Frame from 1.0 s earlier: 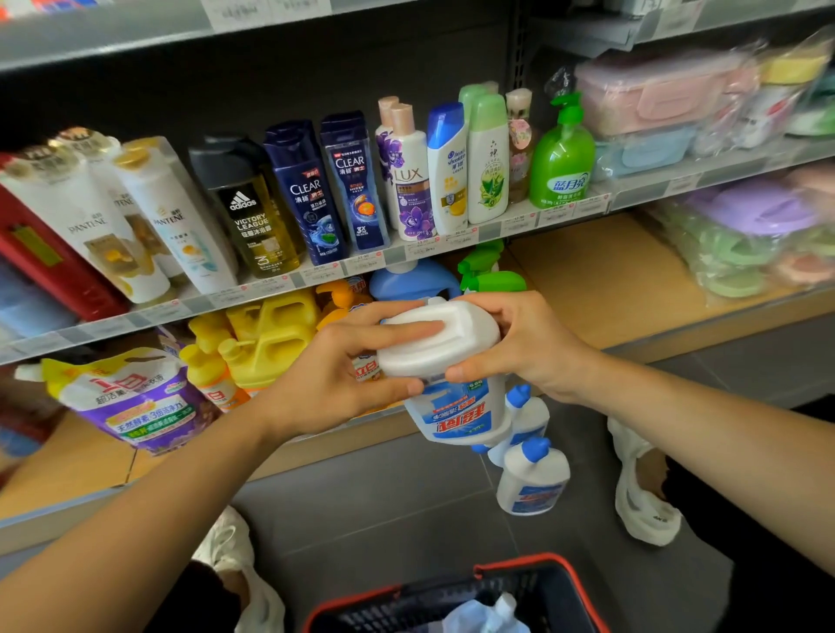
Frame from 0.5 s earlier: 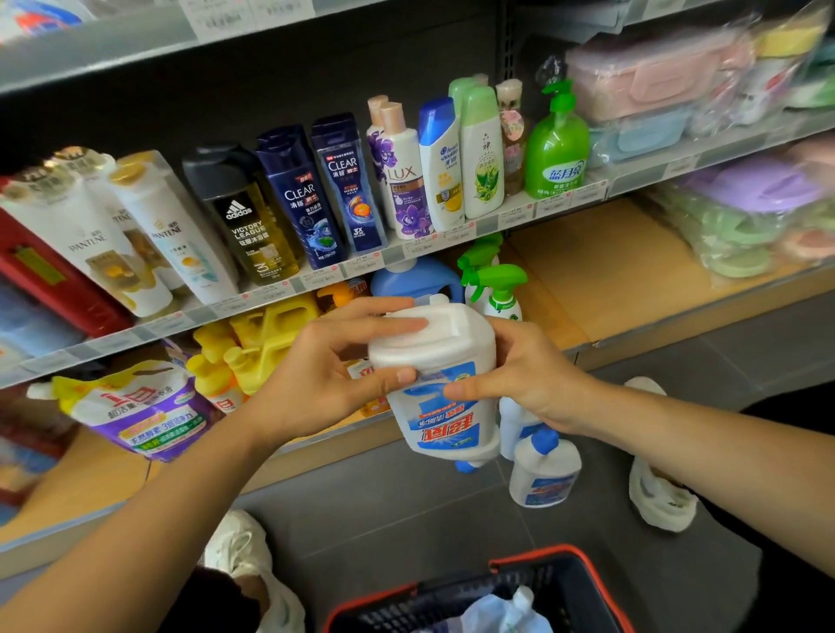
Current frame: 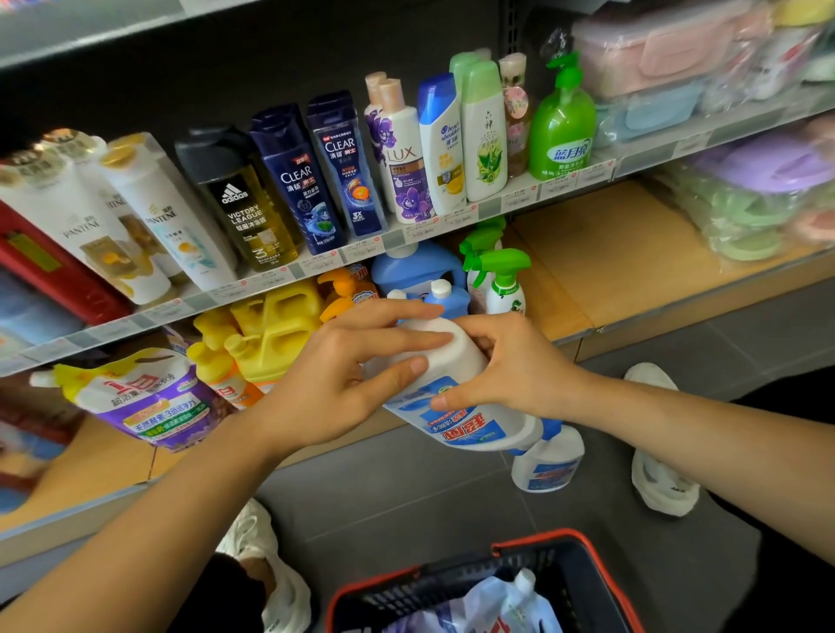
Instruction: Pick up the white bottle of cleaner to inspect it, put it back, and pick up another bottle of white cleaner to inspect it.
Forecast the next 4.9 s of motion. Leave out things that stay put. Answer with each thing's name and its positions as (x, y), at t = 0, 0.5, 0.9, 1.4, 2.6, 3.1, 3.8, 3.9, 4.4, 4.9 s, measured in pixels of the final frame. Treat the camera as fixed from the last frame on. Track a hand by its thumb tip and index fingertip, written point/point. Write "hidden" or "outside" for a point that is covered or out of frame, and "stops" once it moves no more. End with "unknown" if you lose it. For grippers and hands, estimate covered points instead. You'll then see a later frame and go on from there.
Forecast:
white cleaner bottle with blue cap: (459, 395) (447, 402) (438, 414) (453, 386) (596, 352) (482, 422) (414, 452) (415, 458) (492, 246) (556, 196)
white cleaner bottle with blue cap: (548, 461) (548, 461) (548, 461) (548, 461) (548, 461) (548, 461) (551, 461) (564, 456) (603, 277) (552, 253)
left hand: (421, 357)/(442, 333) (424, 354)/(422, 339) (433, 338)/(398, 359) (405, 359)/(418, 328) (458, 411)/(449, 397) (429, 337)/(426, 328) (434, 378)/(422, 369) (444, 369)/(431, 359) (488, 259)/(472, 265) (496, 227)/(486, 225)
right hand: (438, 398)/(429, 344) (433, 404)/(422, 349) (426, 417)/(420, 365) (437, 375)/(432, 310) (563, 279)/(578, 285) (525, 347)/(530, 388) (563, 443)/(565, 428) (572, 426)/(581, 416) (590, 223)/(615, 226) (550, 229)/(558, 215)

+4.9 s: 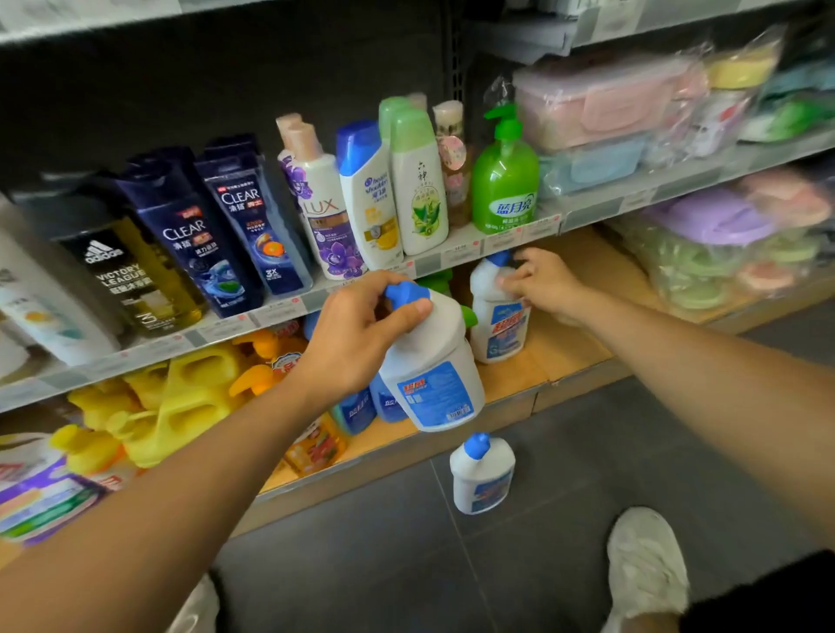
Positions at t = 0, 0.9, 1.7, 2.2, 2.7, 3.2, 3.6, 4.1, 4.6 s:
white cleaner bottle with blue cap: (429, 363) (563, 387) (470, 363) (472, 352) (481, 338) stops
white cleaner bottle with blue cap: (500, 311) (475, 293) (475, 293) (475, 293) (475, 293) (475, 293) (475, 293) hidden hidden
white cleaner bottle with blue cap: (481, 475) (481, 475) (479, 476) (483, 475) (468, 457) (518, 382) (531, 340) (508, 325) (509, 324)
left hand: (425, 298)/(416, 293) (483, 380)/(473, 358) (479, 459)/(482, 430) (478, 481)/(475, 437) (461, 448)/(461, 407) (485, 367)/(474, 321) (454, 361)/(452, 310) (453, 357)/(449, 310) (450, 370)/(450, 309)
right hand: (498, 284)/(506, 268) (540, 320)/(539, 287) (503, 352)/(514, 291) (491, 347)/(517, 288) (508, 437)/(503, 392) (532, 409)/(532, 359) (546, 365)/(544, 321) (519, 347)/(526, 311) (525, 340)/(529, 324)

